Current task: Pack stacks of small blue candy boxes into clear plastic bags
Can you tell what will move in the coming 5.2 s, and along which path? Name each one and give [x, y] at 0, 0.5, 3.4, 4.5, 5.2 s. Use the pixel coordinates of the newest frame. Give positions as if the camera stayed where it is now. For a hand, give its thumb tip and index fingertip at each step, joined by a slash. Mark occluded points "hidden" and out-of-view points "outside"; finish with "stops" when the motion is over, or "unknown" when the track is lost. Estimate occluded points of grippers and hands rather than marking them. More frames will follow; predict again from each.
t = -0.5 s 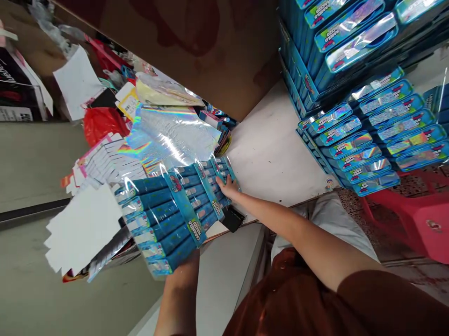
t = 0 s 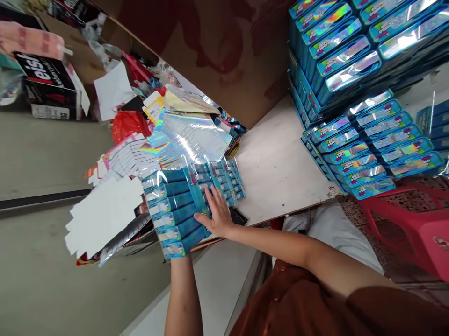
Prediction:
bagged tray of blue candy boxes: [435, 126] [435, 126] [244, 169] [243, 164] [243, 164]
stack of bagged blue candy trays: [186, 203] [184, 204] [214, 160] stops
right hand: [197, 216]/[207, 188] [226, 189]/[227, 184] [250, 177]/[251, 163] [403, 215]/[415, 212] [364, 209]/[372, 204]

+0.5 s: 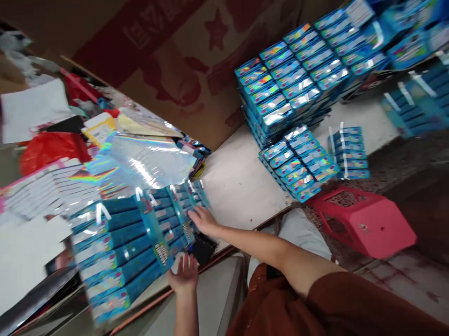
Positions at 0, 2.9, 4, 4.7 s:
bagged tray of blue candy boxes: [349, 153] [210, 190] [208, 184] [208, 184]
stack of bagged blue candy trays: [133, 243] [177, 184] stops
right hand: [189, 212]/[191, 208] [215, 197]/[216, 182] [335, 211]/[342, 207] [315, 211]/[319, 206]

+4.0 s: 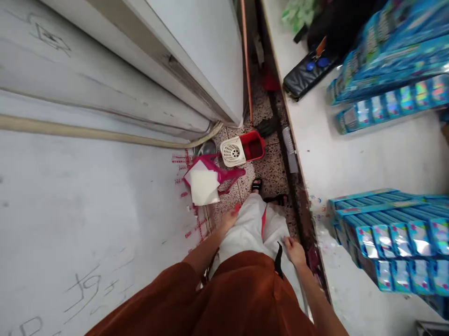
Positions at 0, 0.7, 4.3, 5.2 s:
tray of blue candy boxes: [389, 227] [389, 227] [316, 272] [275, 247]
left hand: [238, 212]/[238, 211] [255, 203]/[256, 190] [301, 259]/[305, 255] [248, 235]/[251, 231]
right hand: [285, 236]/[284, 242] [274, 212]/[276, 217] [306, 285]/[307, 269] [276, 255]/[277, 251]

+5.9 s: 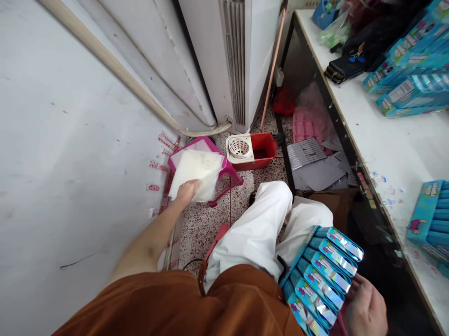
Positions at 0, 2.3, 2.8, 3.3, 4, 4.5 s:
tray of blue candy boxes: [323, 278] [354, 320] stops
clear plastic bag: [196, 175] [427, 198] outside [407, 176] [357, 195] [349, 217]
left hand: [198, 185]/[200, 184] [394, 247]/outside [413, 294]/[439, 315] [366, 191]/[425, 179] [349, 210]/[358, 217] [322, 211]/[341, 206]

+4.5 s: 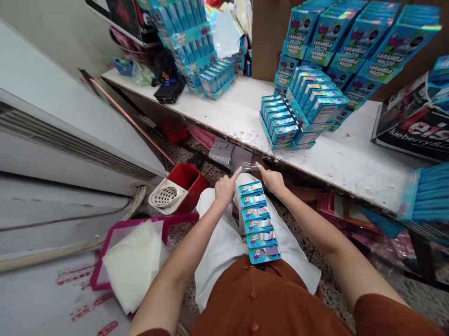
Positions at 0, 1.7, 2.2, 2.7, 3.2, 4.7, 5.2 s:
tray of blue candy boxes: [257, 221] [263, 230] [261, 219] [261, 213] [256, 211] [242, 217] [248, 213]
clear plastic bag: [247, 169] [255, 186] [257, 180] [257, 173] [252, 169] [231, 171] [238, 169]
left hand: [232, 182]/[237, 168] [246, 203]/[242, 191] [245, 188]/[248, 185] [247, 179]/[248, 179] [242, 185]/[243, 183] [230, 210]/[232, 204] [239, 201]/[241, 198]
right hand: [264, 175]/[258, 163] [272, 194]/[265, 183] [273, 190]/[272, 186] [270, 180]/[266, 179] [267, 182]/[262, 182] [258, 205]/[251, 201] [261, 190]/[260, 185]

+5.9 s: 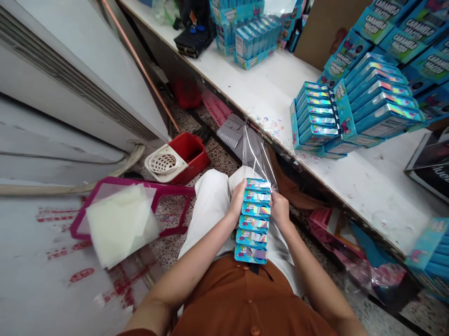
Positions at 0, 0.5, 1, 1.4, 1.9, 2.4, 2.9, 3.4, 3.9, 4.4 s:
tray of blue candy boxes: [254, 220] [250, 227] [254, 221] [257, 221] [262, 217] [258, 218] [257, 219] [260, 231] [259, 224] [267, 229]
clear plastic bag: [255, 161] [254, 172] [259, 178] [262, 176] [268, 181] [269, 179] [263, 179] [267, 194] [263, 213] [269, 221]
right hand: [269, 195]/[264, 191] [268, 222]/[263, 206] [271, 212]/[276, 207] [274, 206]/[271, 201] [270, 195]/[270, 198] [262, 203]/[265, 208] [272, 211]/[276, 214] [271, 243]/[273, 250] [269, 266]/[275, 276] [273, 279]/[281, 289]

